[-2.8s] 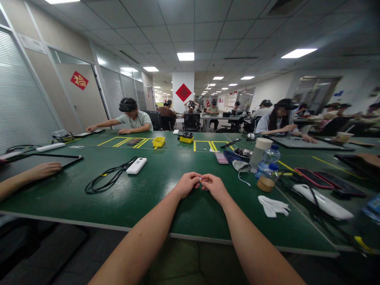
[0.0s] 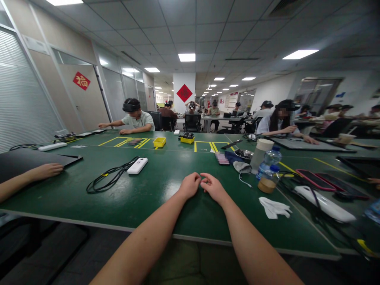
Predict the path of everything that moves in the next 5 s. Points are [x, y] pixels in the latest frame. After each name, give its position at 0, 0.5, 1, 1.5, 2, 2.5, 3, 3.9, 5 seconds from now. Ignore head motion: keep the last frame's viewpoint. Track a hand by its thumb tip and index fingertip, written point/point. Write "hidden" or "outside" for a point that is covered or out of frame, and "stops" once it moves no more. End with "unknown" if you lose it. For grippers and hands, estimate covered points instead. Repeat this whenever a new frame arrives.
small red and black gadget with metal tip: [201, 178] [162, 183] [123, 188] [148, 174] [174, 179] [201, 183] [198, 183] [193, 182] [199, 180]
left hand: [199, 177]/[200, 180] [172, 177]/[171, 178] [121, 178]/[122, 182] [147, 167]/[150, 172] [204, 173]/[206, 179] [200, 187]/[202, 186] [197, 187]/[196, 186] [193, 177]/[195, 175] [199, 181]/[202, 177]
right hand: [201, 184]/[200, 175] [202, 185]/[200, 179] [201, 186]/[199, 184] [202, 186]/[200, 184] [206, 182]/[204, 183] [206, 188]/[202, 182] [203, 188]/[201, 185] [199, 188]/[197, 181] [205, 181]/[204, 178]

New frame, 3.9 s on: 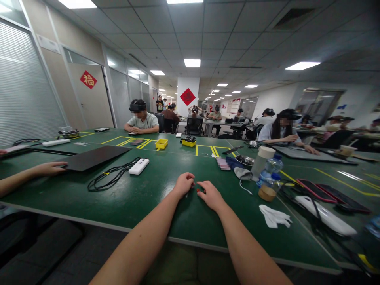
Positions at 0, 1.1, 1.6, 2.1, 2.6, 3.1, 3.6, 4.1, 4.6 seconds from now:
small red and black gadget with metal tip: [193, 185] [200, 183] stops
left hand: [193, 181]/[195, 178] [199, 185]/[203, 181] [200, 186]/[203, 182] [199, 186]/[202, 183] [199, 186]/[202, 184] [201, 187]/[204, 184] [200, 187]/[205, 184] [201, 188]/[204, 184] [199, 185]/[201, 182]
right hand: [200, 192]/[197, 184] [206, 185]/[204, 182] stops

